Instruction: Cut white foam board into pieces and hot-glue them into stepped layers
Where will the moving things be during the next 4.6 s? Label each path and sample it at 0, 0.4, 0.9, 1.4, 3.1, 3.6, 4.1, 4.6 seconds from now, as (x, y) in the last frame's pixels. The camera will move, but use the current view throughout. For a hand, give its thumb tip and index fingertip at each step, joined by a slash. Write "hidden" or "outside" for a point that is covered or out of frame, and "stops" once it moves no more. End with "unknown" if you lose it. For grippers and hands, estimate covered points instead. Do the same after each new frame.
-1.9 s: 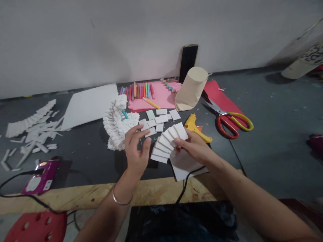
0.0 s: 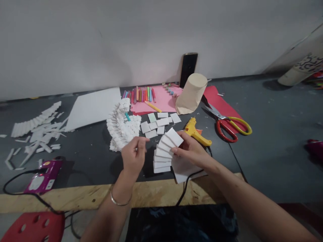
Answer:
fan-shaped white foam steps: (166, 150) (164, 159) (160, 169) (165, 181) (153, 152) (150, 150) stops
red and yellow scissors: (226, 120) (226, 120) (222, 123) hidden (234, 127) (237, 129) (235, 126) (234, 129)
left hand: (142, 139)/(146, 139) (164, 144)/(161, 145) (168, 151)/(167, 152) (169, 162)/(172, 159) (152, 138)/(151, 130) (133, 136)/(135, 132) (161, 184)/(162, 170) (159, 187)/(161, 172)
right hand: (171, 149)/(171, 137) (168, 156)/(168, 140) (224, 130)/(226, 124) unknown

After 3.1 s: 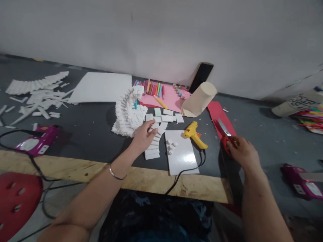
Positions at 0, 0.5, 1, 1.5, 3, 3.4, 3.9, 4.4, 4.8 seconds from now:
left hand: (156, 128)/(155, 122) (143, 120)/(144, 117) (156, 171)/(159, 160) (152, 174)/(157, 161) stops
right hand: (227, 142)/(229, 139) (242, 142)/(242, 139) (243, 143)/(240, 138) (244, 144)/(239, 140) (160, 128)/(158, 127) stops

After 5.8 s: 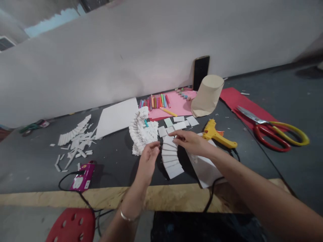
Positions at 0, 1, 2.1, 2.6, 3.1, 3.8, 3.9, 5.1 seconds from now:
beige tissue roll: (208, 95) (208, 95) (208, 95) (208, 95) (206, 94) (216, 88) (214, 91) (209, 94)
left hand: (158, 148)/(160, 145) (172, 147)/(175, 146) (173, 146)/(173, 139) (165, 149)/(163, 141) (173, 142)/(172, 142) (203, 102)/(193, 104) (202, 100)/(192, 106) (184, 104)/(184, 105)

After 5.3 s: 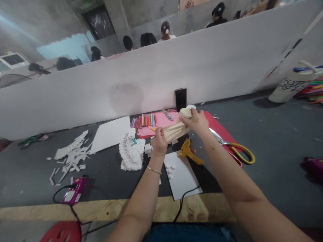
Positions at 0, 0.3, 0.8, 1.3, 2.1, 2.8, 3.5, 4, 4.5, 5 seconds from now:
beige tissue roll: (185, 118) (182, 114) (183, 114) (196, 115) (192, 117) stops
beige tissue sheet: (173, 132) (170, 128) (169, 129) (141, 129) (135, 153) (128, 184) (125, 215) outside outside outside
left hand: (161, 129)/(162, 129) (157, 125)/(158, 125) (156, 127)/(157, 126) (130, 128)/(131, 128) (124, 143)/(126, 147) (119, 170)/(121, 174) (124, 198)/(127, 201) (135, 235)/(138, 235) outside (157, 239)/(156, 230)
right hand: (180, 118)/(190, 111) (178, 113)/(188, 107) (178, 113)/(189, 107) (192, 113)/(204, 104) (193, 130)/(196, 119) (171, 169)/(167, 167) (168, 155)/(165, 152) (175, 171)/(170, 162) (187, 228)/(182, 220) outside/(178, 241)

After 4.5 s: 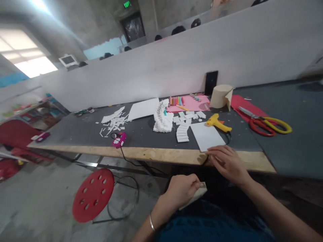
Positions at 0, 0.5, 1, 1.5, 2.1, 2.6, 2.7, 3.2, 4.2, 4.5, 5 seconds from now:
beige tissue sheet: (196, 194) (196, 159) (202, 130) (208, 123) (219, 115) (212, 112) (208, 115) (203, 120) (205, 126) (205, 134) (207, 139)
yellow hot glue gun: (218, 123) (218, 123) (218, 123) (218, 123) (218, 123) (218, 123) (218, 123) (218, 123) (218, 123) (218, 123) (226, 118)
small white rectangular board: (207, 136) (207, 136) (207, 136) (207, 136) (204, 132) (206, 122) stops
left hand: (201, 183)/(199, 185) (189, 148)/(187, 148) (193, 118)/(190, 124) (200, 108)/(200, 115) (202, 142)/(202, 130) (195, 127)/(196, 128) (196, 120)/(195, 122) (195, 118)/(192, 123) (197, 133)/(203, 128) (191, 134)/(198, 131) (192, 139)/(200, 133)
right hand: (211, 157)/(206, 155) (202, 155)/(203, 160) (211, 140)/(212, 141) (214, 117)/(203, 122) (220, 113)/(215, 115) (214, 111)/(211, 111) (212, 112)/(209, 112) (210, 118)/(207, 122) (203, 122)/(199, 123) (211, 122)/(208, 121) (232, 120)/(228, 115)

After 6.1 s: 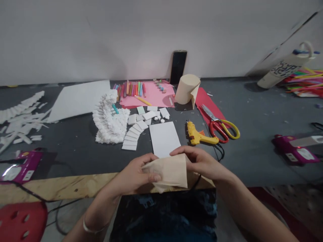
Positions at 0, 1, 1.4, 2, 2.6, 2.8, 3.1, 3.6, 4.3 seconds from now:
beige tissue sheet: (169, 171) (164, 152) (164, 149) (166, 149) (168, 151) stops
left hand: (162, 174)/(160, 167) (166, 169)/(169, 168) (171, 166)/(170, 165) (158, 162)/(159, 161) (159, 159)/(159, 162) (157, 156)/(158, 157) (156, 153)/(155, 156) (155, 151)/(154, 153) (156, 148)/(153, 151)
right hand: (181, 165)/(173, 153) (191, 147)/(184, 142) (179, 164)/(174, 161) (178, 161)/(177, 161) (182, 157)/(181, 158) (181, 153)/(180, 156) (179, 155)/(180, 154) (179, 150)/(181, 154) (179, 147)/(181, 149)

